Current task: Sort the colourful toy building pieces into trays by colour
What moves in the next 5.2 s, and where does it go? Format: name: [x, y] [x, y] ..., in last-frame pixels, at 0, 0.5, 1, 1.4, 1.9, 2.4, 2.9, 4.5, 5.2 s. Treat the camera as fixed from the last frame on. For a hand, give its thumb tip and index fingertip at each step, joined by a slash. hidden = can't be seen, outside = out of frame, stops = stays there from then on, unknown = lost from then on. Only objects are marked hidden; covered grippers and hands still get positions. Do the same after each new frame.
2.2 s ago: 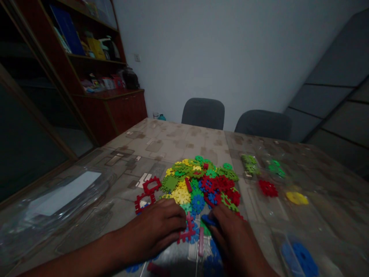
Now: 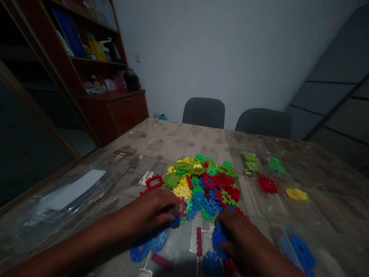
blue gear pieces: [219, 239] [219, 238] [221, 247] [214, 247] [220, 250] [202, 243] [205, 235] hidden hidden
blue gear pieces: [175, 220] [155, 239] [153, 247] [172, 224] [179, 240] [183, 243] [188, 230] hidden hidden
left hand: [172, 216]/[172, 221] [142, 243]/[166, 240] [147, 248]/[160, 243] [170, 225]/[169, 225] [173, 243]/[178, 240] [177, 245]/[181, 245] [181, 235]/[182, 231] [152, 225]/[167, 201] [143, 211]/[157, 188]
right hand: [228, 247]/[216, 228] [228, 258]/[214, 220] [233, 258]/[218, 235] [222, 237]/[217, 239] [230, 265]/[218, 235] [207, 261]/[197, 234] [208, 250]/[199, 229] unknown

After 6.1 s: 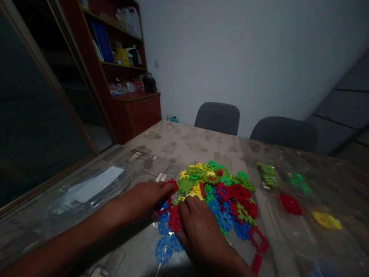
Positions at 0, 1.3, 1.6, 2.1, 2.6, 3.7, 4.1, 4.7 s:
stack of red square pieces: [176, 219] [216, 247] [215, 247] [215, 240] [215, 242] [214, 238] [216, 242] [216, 246]
red square frame piece: [171, 186] [171, 185] [175, 188] [172, 190] [178, 190] [207, 232] [214, 239] hidden
left hand: [156, 217]/[172, 195] [187, 214]/[192, 206] [176, 197]/[179, 189] [166, 201]/[176, 187] [176, 200]/[188, 177] [205, 245]/[207, 230] [217, 266]/[213, 231] [201, 227]/[209, 218]
right hand: [179, 230]/[179, 215] [222, 238]/[220, 247] [223, 233]/[220, 242] [218, 258]/[210, 221] [221, 261]/[209, 216] [209, 259]/[207, 221] [216, 267]/[209, 226] [215, 271]/[210, 233]

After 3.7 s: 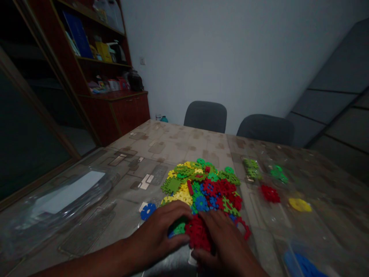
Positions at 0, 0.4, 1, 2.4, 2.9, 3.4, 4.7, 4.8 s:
stack of red square pieces: [198, 233] [199, 237] [201, 241] [273, 191] [269, 189] [272, 192] stops
red square frame piece: [193, 229] [199, 234] hidden hidden hidden hidden hidden hidden
green gear pieces: [179, 229] [179, 229] [179, 229] [179, 229] [179, 229] [179, 229] [179, 229] [184, 236]
left hand: [191, 241]/[193, 227] [200, 260]/[199, 227] [187, 224]/[194, 215] [181, 223]/[194, 224] [181, 226]/[195, 230] [181, 230]/[196, 233] [185, 252]/[190, 222] [187, 250]/[188, 228]
right hand: [196, 255]/[194, 218] [203, 261]/[196, 223] [202, 265]/[198, 229] [276, 201]/[272, 194] [272, 197]/[265, 189] [277, 194]/[272, 192] [209, 239]/[198, 219] [208, 237]/[200, 223]

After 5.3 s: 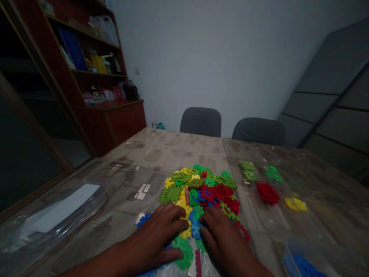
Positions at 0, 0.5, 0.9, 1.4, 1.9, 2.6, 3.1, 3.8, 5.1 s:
green gear pieces: [183, 251] [180, 247] [173, 231] [173, 248] [174, 249] [171, 230] [167, 236] [175, 248] [176, 228]
green gear pieces: [202, 243] [202, 243] [202, 243] [204, 243] [203, 243] [206, 220] [204, 217] [207, 217] [201, 235]
left hand: [187, 265]/[190, 233] [187, 269]/[184, 240] [180, 235]/[174, 236] [178, 266]/[183, 243] [171, 267]/[178, 242] [171, 233]/[173, 231] [166, 241]/[168, 238] [171, 254]/[175, 251] [171, 233]/[180, 222]
right hand: [203, 228]/[196, 226] [206, 235]/[202, 227] [207, 220]/[213, 229] [209, 253]/[208, 236] [208, 251]/[208, 239] [211, 234]/[200, 205] [210, 228]/[205, 212] [213, 224]/[207, 214] [199, 248]/[198, 223]

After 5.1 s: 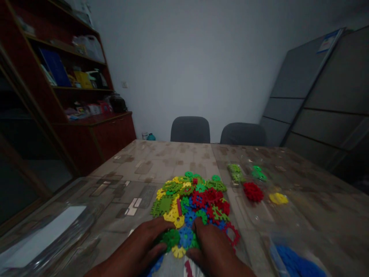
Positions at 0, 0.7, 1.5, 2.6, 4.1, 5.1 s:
green gear pieces: [170, 239] [166, 242] [171, 243] [174, 247] hidden hidden
green gear pieces: [195, 242] [197, 242] [197, 263] [189, 243] [257, 177] [257, 177]
left hand: [165, 246]/[173, 232] [164, 247]/[171, 243] [158, 253]/[178, 231] [171, 262]/[181, 218] [167, 238]/[175, 229] outside/[165, 241]
right hand: [195, 257]/[192, 231] [205, 235]/[202, 232] [209, 276]/[186, 241] [187, 257]/[178, 246] unknown

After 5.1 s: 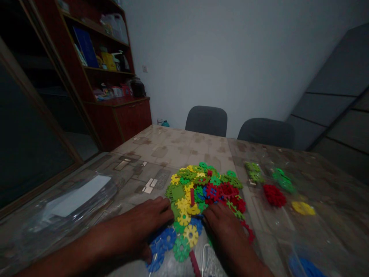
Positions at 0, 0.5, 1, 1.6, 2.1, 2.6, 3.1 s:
blue gear pieces: [157, 255] [164, 243] [165, 241] [157, 232] [148, 214] [157, 216] [179, 219]
blue gear piece: [196, 225] [196, 225] [196, 225] [200, 231] [201, 229] [205, 228] [205, 223]
left hand: [149, 258]/[178, 222] [151, 261]/[180, 234] [164, 240]/[171, 246] [149, 233]/[157, 235] [137, 222]/[154, 214] [153, 223]/[158, 217] [189, 217]/[178, 224]
right hand: [206, 219]/[202, 222] [219, 274]/outside unknown

